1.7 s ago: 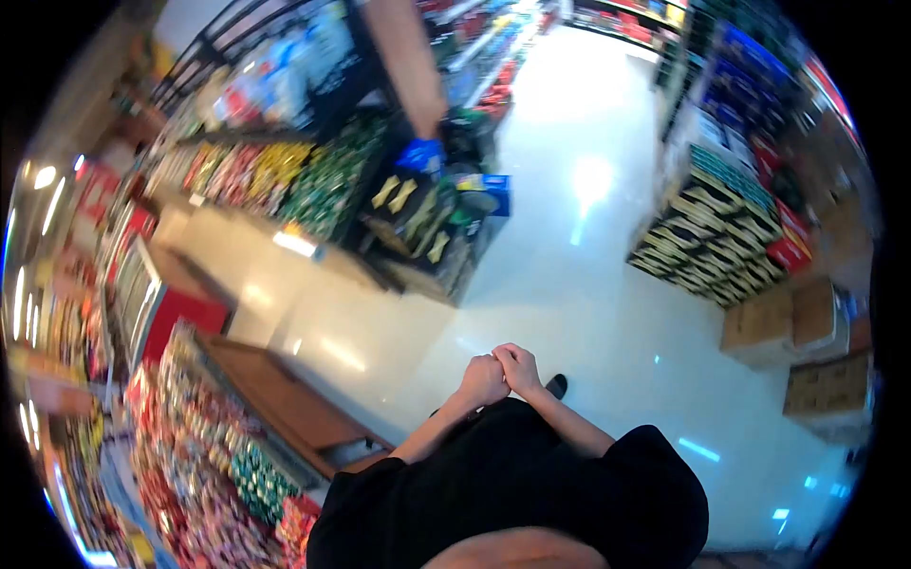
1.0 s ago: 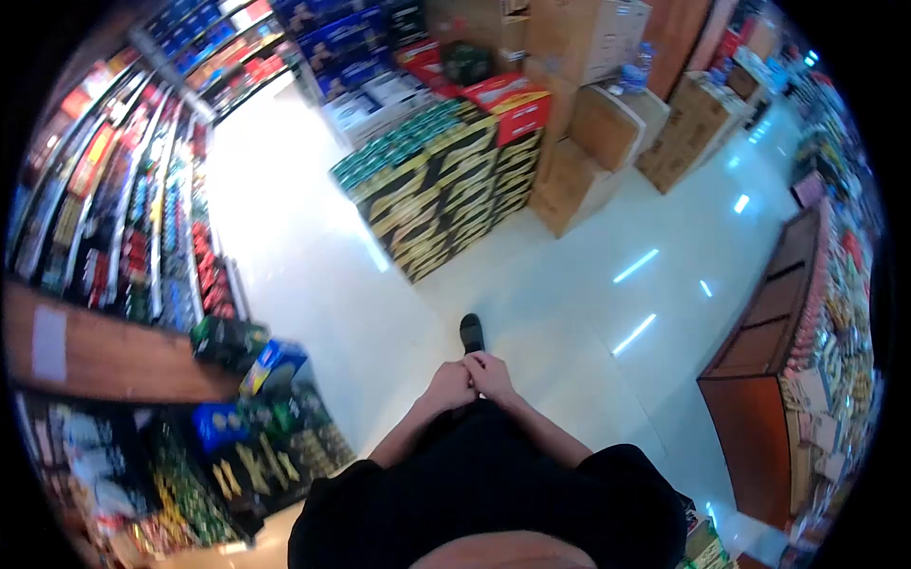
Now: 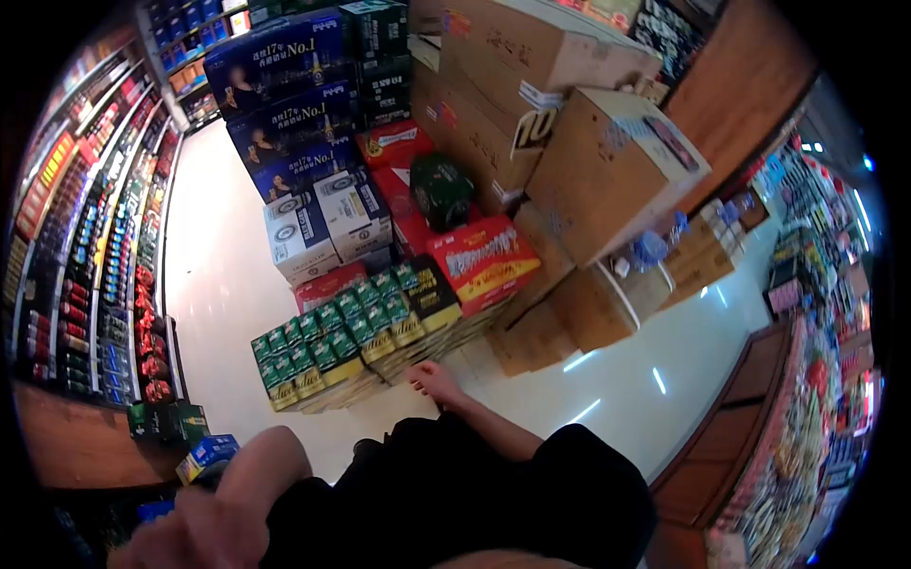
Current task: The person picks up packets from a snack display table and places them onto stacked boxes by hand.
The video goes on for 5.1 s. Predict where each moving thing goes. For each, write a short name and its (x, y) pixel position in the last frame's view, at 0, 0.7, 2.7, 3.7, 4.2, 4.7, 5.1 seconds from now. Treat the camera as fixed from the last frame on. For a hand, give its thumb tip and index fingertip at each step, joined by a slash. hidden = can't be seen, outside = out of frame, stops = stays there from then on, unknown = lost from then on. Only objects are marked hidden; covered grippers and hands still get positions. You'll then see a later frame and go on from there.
right hand: (409, 371)/(412, 376) (423, 302)/(425, 306) (436, 289)/(441, 293) (444, 283)/(448, 288) (446, 281)/(450, 286) (588, 172)/(589, 165) unknown

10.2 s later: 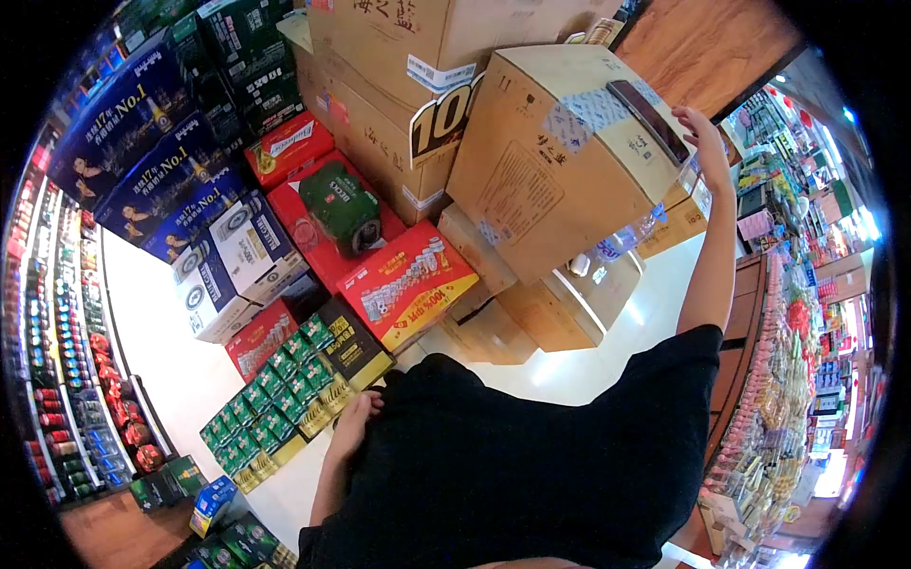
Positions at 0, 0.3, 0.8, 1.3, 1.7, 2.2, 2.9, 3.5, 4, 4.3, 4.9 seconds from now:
small green snack packet: (317, 333) (317, 333) (317, 333) (315, 331) (343, 346) (374, 520) outside outside outside outside outside
left hand: (365, 395)/(380, 396) (369, 390)/(383, 394) (362, 387)/(354, 385) (329, 349)/(313, 341) (345, 371)/(333, 363) (382, 534)/(392, 532) outside outside outside outside outside
right hand: (689, 111)/(672, 113) (674, 120)/(669, 112) (595, 204)/(612, 180) (334, 331)/(336, 320) (335, 347)/(337, 348) (373, 533)/(371, 530) outside outside outside outside outside

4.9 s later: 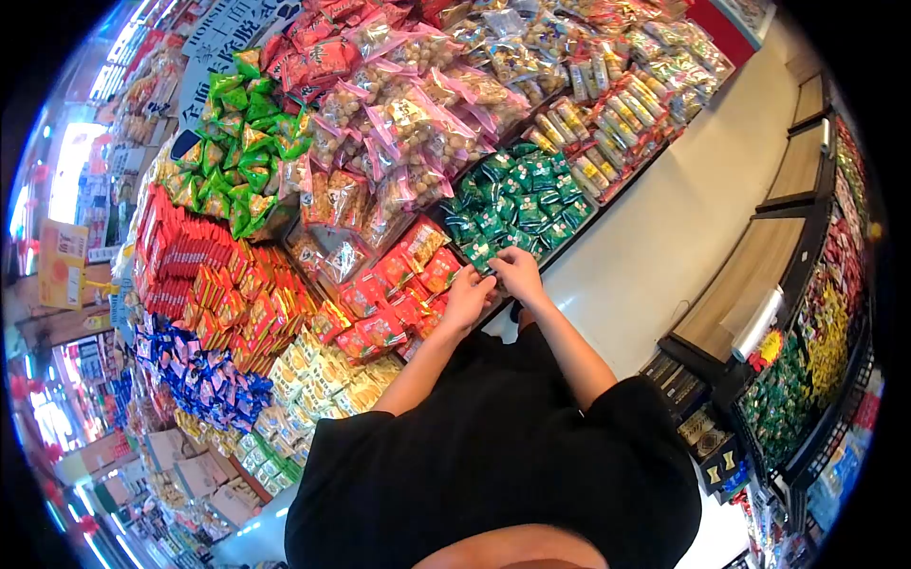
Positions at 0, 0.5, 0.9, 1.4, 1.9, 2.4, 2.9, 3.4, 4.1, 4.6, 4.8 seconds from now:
left hand: (492, 278)/(487, 270) (483, 308)/(477, 289) (508, 425)/(513, 408) (522, 554)/(535, 539) outside outside outside outside outside outside outside
right hand: (492, 261)/(496, 260) (493, 265)/(507, 252) (503, 411)/(510, 403) (527, 538)/(530, 538) outside outside outside outside outside outside outside

